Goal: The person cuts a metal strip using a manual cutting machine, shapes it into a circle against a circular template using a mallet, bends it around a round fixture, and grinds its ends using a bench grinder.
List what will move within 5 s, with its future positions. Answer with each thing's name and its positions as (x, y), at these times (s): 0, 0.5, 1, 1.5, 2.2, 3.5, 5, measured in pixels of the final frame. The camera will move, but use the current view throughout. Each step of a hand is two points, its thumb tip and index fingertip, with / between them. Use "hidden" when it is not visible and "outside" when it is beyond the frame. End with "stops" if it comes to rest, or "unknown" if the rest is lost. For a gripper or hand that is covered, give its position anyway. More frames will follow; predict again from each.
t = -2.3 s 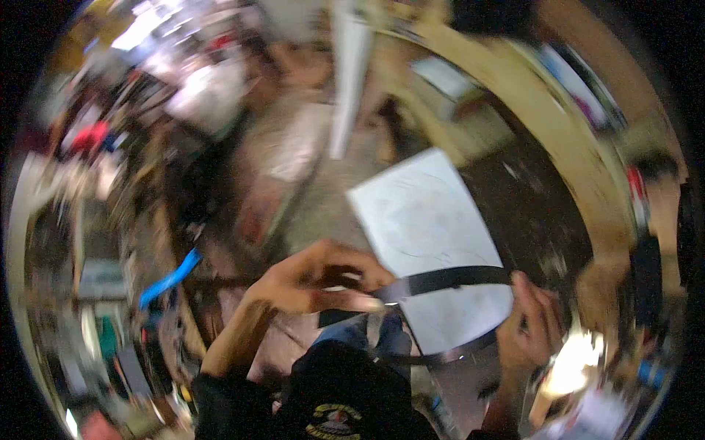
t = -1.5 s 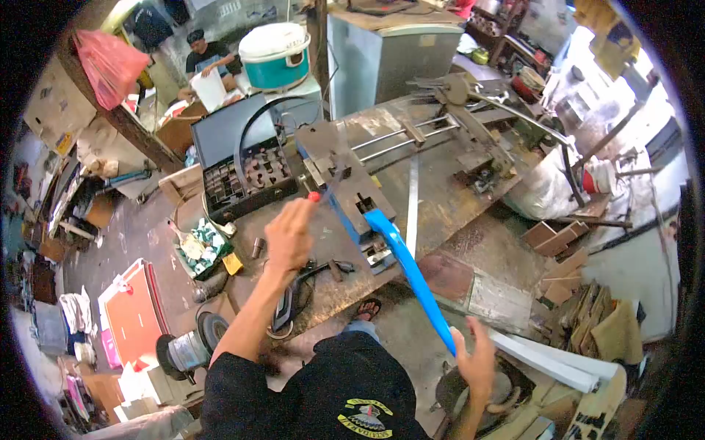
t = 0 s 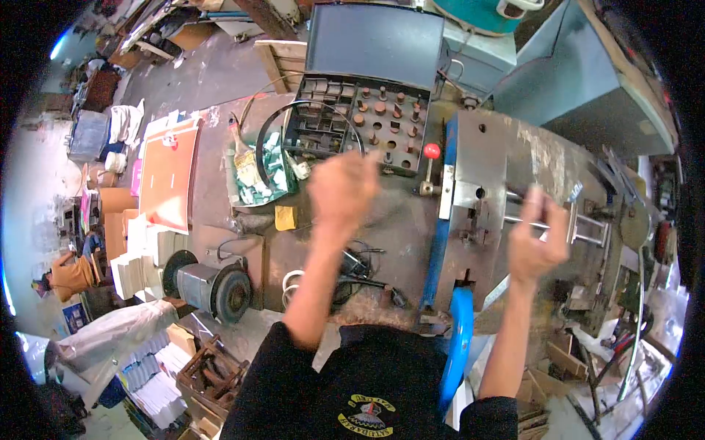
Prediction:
curved metal strip: (289, 107) (309, 100) (309, 100) (309, 100) (309, 100) (539, 95) (539, 104)
blue bender lever handle: (457, 346) (457, 346) (457, 346) (457, 346) (457, 346) (444, 338) (439, 343)
small lever with red knob: (432, 152) (432, 152) (432, 152) (432, 152) (433, 142) (432, 224) (432, 224)
small cylindrical metal die: hidden (329, 192) (481, 184) (485, 186) (491, 190) stops
left hand: (378, 158)/(364, 173) (320, 209)/(329, 199) (473, 184)/(477, 170) (470, 205)/(510, 200) (452, 157)/(445, 155) (463, 193)/(482, 195) (469, 188)/(483, 188)
right hand: (536, 199)/(541, 196) (511, 296)/(511, 303) (543, 278)/(556, 275) (526, 298)/(537, 290) unknown

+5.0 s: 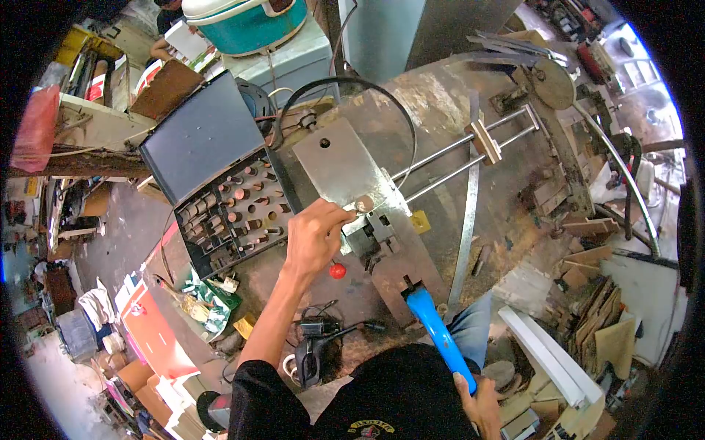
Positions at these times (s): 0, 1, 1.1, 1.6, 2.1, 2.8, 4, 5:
curved metal strip: (355, 80) (348, 90) (345, 90) (351, 81) (345, 85) (375, 98) hidden outside
blue bender lever handle: (442, 335) (445, 334) (443, 335) (443, 334) (445, 336) (465, 371) hidden hidden
left hand: (339, 224)/(349, 215) (323, 226)/(339, 216) (320, 226)/(335, 217) (308, 227)/(325, 216) (293, 223)/(308, 214) (281, 213)/(299, 207) unknown
right hand: (456, 377)/(466, 387) (458, 378)/(476, 389) (456, 379)/(473, 388) (458, 377)/(476, 391) (459, 377)/(476, 389) (462, 377)/(475, 393) outside outside

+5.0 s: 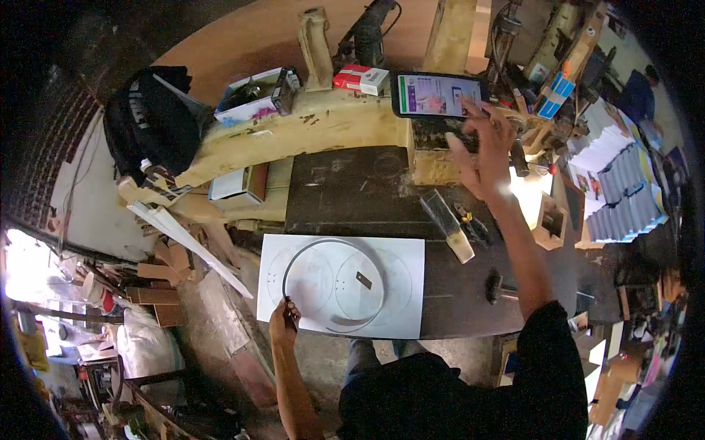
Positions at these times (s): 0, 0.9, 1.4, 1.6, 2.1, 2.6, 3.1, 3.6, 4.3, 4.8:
curved metal strip: (358, 244) (384, 250) (393, 254) (395, 254) (398, 257) (401, 261) (398, 265) (390, 276) (380, 272) (374, 270)
left hand: (281, 298)/(288, 298) (311, 279)/(310, 270) (323, 280)/(312, 270) (325, 278)/(312, 270) (325, 278)/(312, 270) (314, 275)/(315, 271) (323, 273)/(325, 266) (328, 281)/(327, 271) (333, 296)/(328, 282) (334, 297)/(329, 282)
right hand: (447, 141)/(459, 109) (393, 253)/(399, 243) (422, 121)/(437, 93) (421, 126)/(441, 87) (418, 132)/(434, 93) (424, 127)/(441, 84) (420, 151)/(427, 127) (373, 253)/(365, 248) (364, 250)/(356, 249) (366, 249)/(356, 247)

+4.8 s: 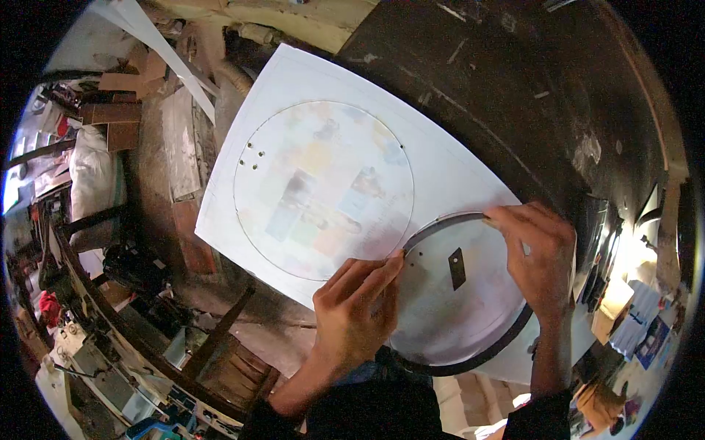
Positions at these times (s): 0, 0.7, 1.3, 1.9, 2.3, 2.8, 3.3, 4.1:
curved metal strip: (522, 317) (534, 317) (515, 281) (600, 380) (598, 421) (601, 426) (603, 429) (615, 404)
red and black handled pincers: (613, 287) (613, 287) (613, 287) (542, 369) (526, 368) (518, 362) (508, 358) (528, 355)
left hand: (388, 284)/(402, 255) (391, 283)/(400, 257) (393, 257)/(386, 244) (505, 324)/(518, 309) (531, 361)/(533, 349) (525, 366)/(533, 354) (527, 366)/(534, 356) (517, 353)/(521, 340)
right hand: (510, 228)/(496, 211) (510, 226)/(504, 210) (589, 335)/(599, 329) (526, 388)/(532, 371) (498, 397)/(530, 375) (509, 389)/(523, 374) (508, 380)/(521, 367) (522, 377)/(539, 355)

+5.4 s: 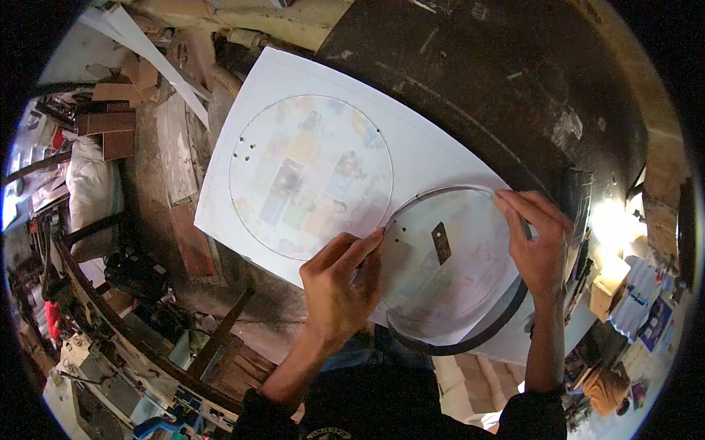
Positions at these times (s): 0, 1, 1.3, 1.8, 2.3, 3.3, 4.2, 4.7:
curved metal strip: (519, 295) (512, 292) (513, 288) (520, 278) (526, 251) (501, 329) (513, 335) (517, 318)
black-wrapped wooden mallet block: (576, 203) (576, 203) (576, 203) (576, 203) (575, 224) (455, 223) (321, 142) (356, 131)
left hand: (371, 255)/(379, 229) (370, 258)/(381, 228) (372, 259)/(381, 226) (373, 259)/(381, 229) (373, 263)/(379, 235) (370, 259)/(377, 246) (366, 251)/(375, 240) (370, 252)/(379, 233)
right hand: (507, 206)/(504, 193) (505, 207)/(501, 192) (504, 204)/(501, 188) (507, 204)/(511, 189) (564, 225)/(584, 189) (355, 262)/(352, 196) (242, 219)/(275, 188) (265, 226)/(278, 166)

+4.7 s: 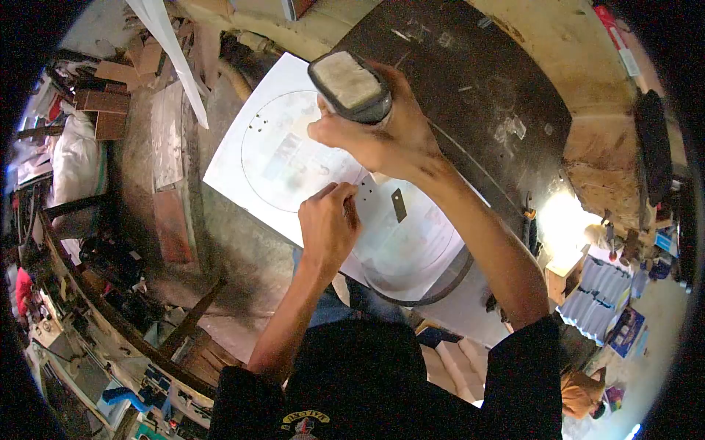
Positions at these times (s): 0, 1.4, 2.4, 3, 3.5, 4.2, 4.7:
curved metal strip: (465, 266) (470, 225) (448, 277) (469, 256) (475, 266) (475, 266) (317, 299)
white template board with circles: (352, 179) (352, 179) (352, 179) (352, 179) (342, 180) (385, 167) (385, 167)
black-wrapped wooden mallet block: (352, 93) (444, 98) (402, 123) (490, 115) (548, 187) (659, 221) (664, 220)
left hand: (344, 204)/(352, 190) (345, 208)/(353, 191) (346, 202)/(350, 194) (349, 201)/(349, 188) (242, 205)/(242, 196) (379, 231)/(373, 209) (261, 266)/(284, 265)
right hand: (302, 133)/(315, 106) (391, 142)/(389, 100) (353, 153)/(385, 89) (452, 116)/(446, 84) (546, 186)/(532, 157) (632, 228)/(663, 190) (640, 219)/(669, 191)

